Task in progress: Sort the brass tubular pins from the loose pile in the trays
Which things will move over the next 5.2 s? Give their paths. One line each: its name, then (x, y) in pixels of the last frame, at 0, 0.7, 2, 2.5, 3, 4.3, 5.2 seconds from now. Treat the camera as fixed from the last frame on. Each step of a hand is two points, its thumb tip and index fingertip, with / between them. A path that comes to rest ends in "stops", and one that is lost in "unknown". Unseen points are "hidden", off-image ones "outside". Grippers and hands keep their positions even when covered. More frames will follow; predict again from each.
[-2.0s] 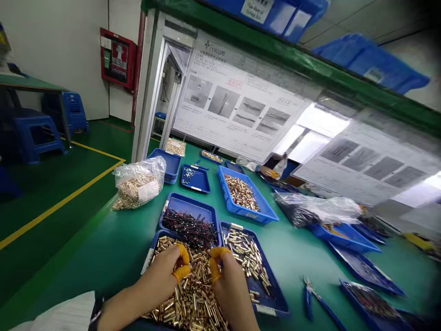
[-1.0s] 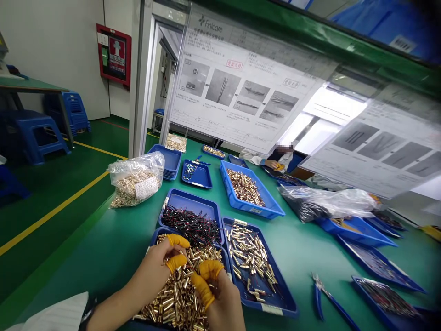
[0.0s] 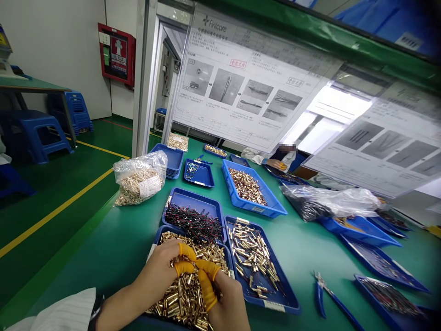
black and red wired component: hidden hidden hidden hidden (210, 242) (197, 264) (196, 262)
left hand: (189, 262)/(197, 262) (192, 263)/(196, 272) (186, 283)/(178, 305) (207, 319)/(207, 313) (179, 256)/(187, 264) (193, 260)/(194, 267) (189, 256)/(189, 255)
right hand: (199, 273)/(194, 278) (199, 272)/(200, 284) unknown

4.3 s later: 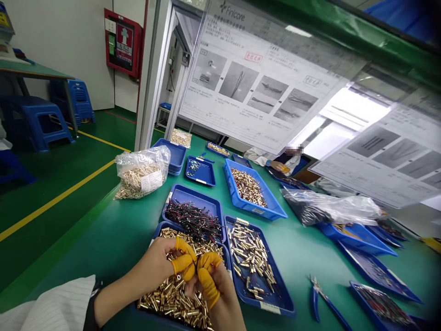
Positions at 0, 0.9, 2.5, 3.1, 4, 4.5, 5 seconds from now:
brass tube: hidden (190, 255) (213, 274) hidden hidden hidden hidden
black and red wired component: hidden hidden hidden (191, 219) (197, 261) (196, 263) (199, 259)
left hand: (193, 258)/(194, 265) (188, 254)/(189, 252) (191, 301)/(198, 285) (170, 276)/(191, 275) (191, 261)/(196, 263) (191, 253)/(196, 251) (175, 258)/(196, 254)
right hand: (203, 266)/(197, 274) (196, 266)/(192, 262) (223, 268)/(216, 264) (197, 220)/(188, 217) (194, 269)/(193, 271) (200, 263)/(200, 266) (197, 264)/(198, 262)

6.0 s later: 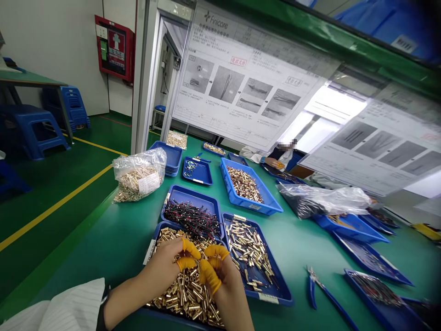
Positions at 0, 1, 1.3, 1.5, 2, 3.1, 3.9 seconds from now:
brass tube: (198, 261) (243, 253) (256, 251) hidden hidden hidden hidden
black and red wired component: hidden hidden hidden hidden (205, 237) (196, 257) (197, 256)
left hand: (190, 259)/(198, 260) (187, 264)/(192, 264) (193, 279)/(201, 265) (186, 277)/(192, 276) (188, 248)/(189, 258) (182, 255)/(191, 253) (181, 257)/(189, 255)
right hand: (202, 259)/(201, 257) (191, 260)/(189, 263) (248, 241)/(252, 242) (221, 232)/(217, 230) (211, 235)/(208, 234) (198, 262)/(195, 259) (200, 263)/(193, 258)

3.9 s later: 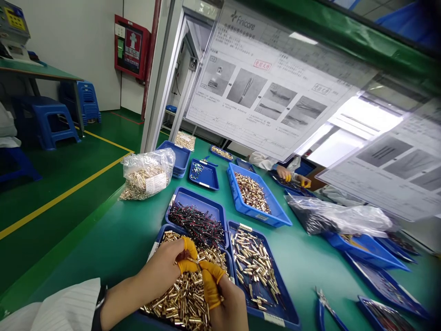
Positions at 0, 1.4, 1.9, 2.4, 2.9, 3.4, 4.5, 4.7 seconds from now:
brass tube: (194, 261) (197, 274) hidden hidden hidden hidden hidden hidden
black and red wired component: (201, 265) (203, 279) hidden hidden hidden hidden hidden hidden
black and red wired component: hidden hidden hidden (207, 237) (207, 261) (200, 268) (207, 263) (207, 263)
left hand: (185, 264)/(194, 263) (189, 270)/(193, 277) (196, 280)/(199, 276) (182, 275)/(192, 285) (192, 267)/(200, 267) (195, 265)/(196, 268) (174, 274)/(183, 285) (180, 261)/(192, 262)
right hand: (204, 273)/(196, 266) (204, 274)/(196, 263) (240, 264)/(236, 259) (214, 239)/(204, 235) (208, 263)/(211, 253) (197, 273)/(199, 270) (205, 268)/(204, 263) (204, 269)/(200, 275)

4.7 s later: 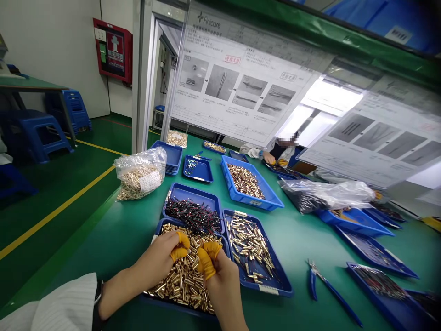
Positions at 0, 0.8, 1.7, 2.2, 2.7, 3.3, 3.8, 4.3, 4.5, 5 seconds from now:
brass tube: hidden (189, 243) (192, 251) (193, 245) (199, 246) hidden hidden hidden (223, 261) hidden
black and red wired component: (202, 246) (192, 248) (197, 251) (198, 250) (203, 248) hidden hidden hidden hidden hidden
left hand: (178, 248)/(188, 249) (185, 242)/(188, 239) (186, 251)/(190, 250) (187, 249)/(192, 247) (188, 245)/(199, 246) (184, 254)/(187, 263) (189, 265)/(192, 266) (176, 263)/(184, 261) (179, 263)/(189, 261) (172, 262)/(182, 270)
right hand: (199, 252)/(196, 258) (194, 255)/(187, 256) (196, 253)/(196, 251) (203, 254)/(198, 253) (207, 253)/(202, 255) (186, 270)/(196, 260) unknown

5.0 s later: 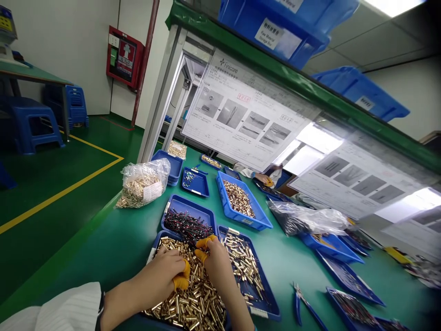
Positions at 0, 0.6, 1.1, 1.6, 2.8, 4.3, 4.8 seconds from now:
black and red wired component: (195, 246) (196, 261) (191, 270) (196, 272) (194, 271) hidden hidden
left hand: (171, 277)/(181, 287) (186, 262)/(194, 264) (186, 268)/(189, 271) (190, 263)/(191, 267) (187, 271)/(187, 270) (178, 286)/(185, 290) (191, 286)/(192, 292)
right hand: (203, 250)/(197, 248) (201, 266)/(196, 275) (186, 274)/(189, 277) (188, 275)/(193, 274) (195, 273)/(188, 272) (192, 290)/(191, 285) unknown

